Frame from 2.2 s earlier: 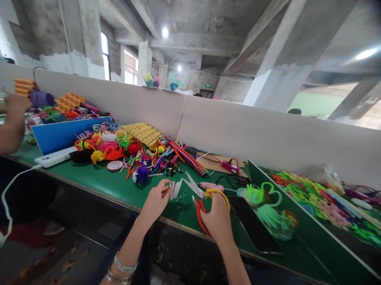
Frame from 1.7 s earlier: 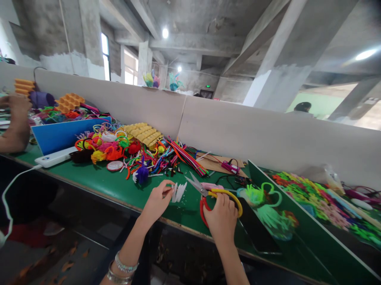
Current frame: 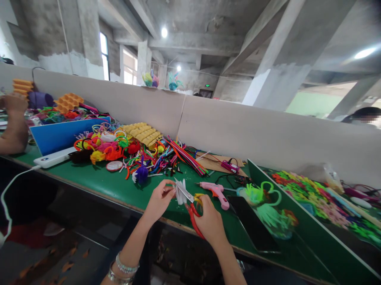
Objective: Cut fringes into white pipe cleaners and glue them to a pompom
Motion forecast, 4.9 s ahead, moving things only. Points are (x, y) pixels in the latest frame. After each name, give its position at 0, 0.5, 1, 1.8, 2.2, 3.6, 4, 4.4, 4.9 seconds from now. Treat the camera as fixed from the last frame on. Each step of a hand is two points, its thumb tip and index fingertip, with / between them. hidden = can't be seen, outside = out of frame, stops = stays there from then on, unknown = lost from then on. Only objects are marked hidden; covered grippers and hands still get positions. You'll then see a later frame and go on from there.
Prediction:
red and yellow handled scissors: (192, 199) (192, 200) (192, 200) (195, 198) (206, 196) (202, 198) (193, 200) (194, 199) (198, 198)
white pipe cleaner bundle: (180, 192) (181, 192) (181, 192) (181, 192) (180, 194) (175, 186) stops
right hand: (191, 205)/(195, 199) (192, 205)/(194, 199) (191, 204)/(195, 200) (193, 202)/(198, 199) (198, 197)/(202, 194) (193, 202)/(198, 196) (189, 207)/(193, 200) (190, 205)/(194, 198) (193, 203)/(198, 198)

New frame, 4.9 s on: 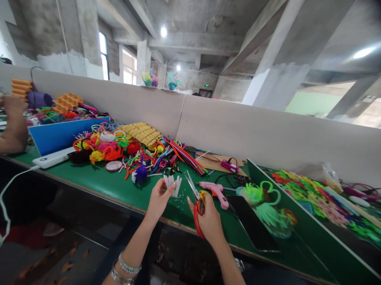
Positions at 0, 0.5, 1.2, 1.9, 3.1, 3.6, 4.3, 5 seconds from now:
right hand: (192, 203)/(197, 198) (190, 204)/(193, 201) (188, 204)/(193, 198) (190, 205)/(194, 199) (191, 206)/(194, 205) stops

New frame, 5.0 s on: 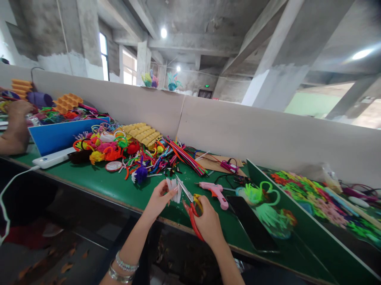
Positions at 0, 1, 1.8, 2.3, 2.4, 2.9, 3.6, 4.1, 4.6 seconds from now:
red and yellow handled scissors: (193, 200) (194, 199) (193, 200) (193, 199) (196, 197) (199, 196) (205, 195) (206, 196) (202, 196)
right hand: (190, 205)/(194, 204) (191, 204)/(195, 199) (190, 205)/(194, 203) (191, 203)/(196, 203) (193, 201)/(199, 199) (198, 200)/(206, 193) (210, 200)/(215, 193) (215, 200)/(217, 193) (196, 199)/(205, 194)

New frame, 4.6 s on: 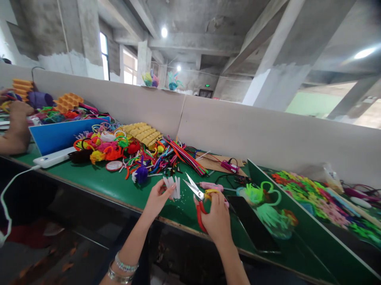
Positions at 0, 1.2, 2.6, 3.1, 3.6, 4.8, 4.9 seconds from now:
red and yellow handled scissors: (202, 196) (201, 195) (194, 198) (199, 196) (194, 198) stops
white pipe cleaner bundle: (172, 187) (171, 183) (172, 183) (176, 181) (182, 184) (184, 190) (184, 190)
left hand: (176, 186)/(175, 183) (167, 179)/(173, 177) (168, 180)/(168, 181) (172, 183)/(171, 180) (177, 186)/(176, 184) (181, 190)/(180, 189) (181, 190)/(180, 189)
right hand: (197, 199)/(206, 194) (200, 199)/(208, 195) (193, 202)/(199, 197) (197, 200)/(204, 196) (191, 202)/(198, 197) (194, 203)/(199, 201) (194, 203)/(198, 201)

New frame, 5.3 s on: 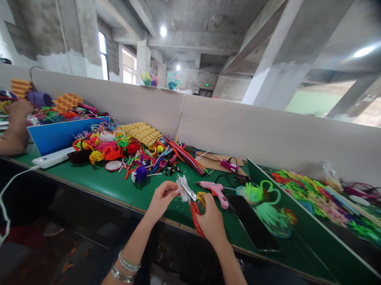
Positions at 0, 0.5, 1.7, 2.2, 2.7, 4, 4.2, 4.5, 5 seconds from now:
red and yellow handled scissors: (195, 198) (195, 198) (195, 198) (194, 198) (197, 198) (203, 197) (205, 195) (206, 195) (208, 196)
white pipe cleaner bundle: (183, 189) (183, 189) (183, 189) (183, 190) (183, 190) (169, 184) (169, 184) (170, 183) (173, 185)
left hand: (181, 190)/(179, 188) (180, 191)/(178, 189) (180, 190)/(178, 188) (179, 191)/(177, 190) (179, 191)/(177, 189) (169, 181)/(169, 177) (176, 192)/(171, 178) (172, 185)/(171, 181) (175, 186)/(176, 185)
right hand: (193, 203)/(198, 201) (194, 203)/(199, 202) (195, 204)/(198, 203) (192, 203)/(197, 200) (195, 201)/(200, 203) (208, 202)/(212, 193) (209, 202)/(213, 193) (210, 201)/(215, 193) (211, 201)/(217, 194)

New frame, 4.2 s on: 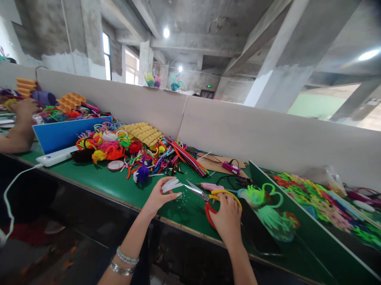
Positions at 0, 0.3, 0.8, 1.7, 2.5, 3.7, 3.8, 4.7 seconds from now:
red and yellow handled scissors: (207, 197) (208, 197) (210, 197) (216, 201) hidden (199, 201) stops
white pipe cleaner bundle: (171, 185) (172, 184) (175, 186) (195, 200) (183, 194) stops
left hand: (179, 193)/(174, 179) (174, 186)/(173, 182) (177, 188)/(179, 186) (198, 207)/(196, 202) (188, 195)/(189, 191) (185, 192)/(181, 186) stops
right hand: (211, 203)/(215, 195) (212, 203)/(217, 195) (213, 203)/(219, 196) (204, 200)/(208, 202) unknown

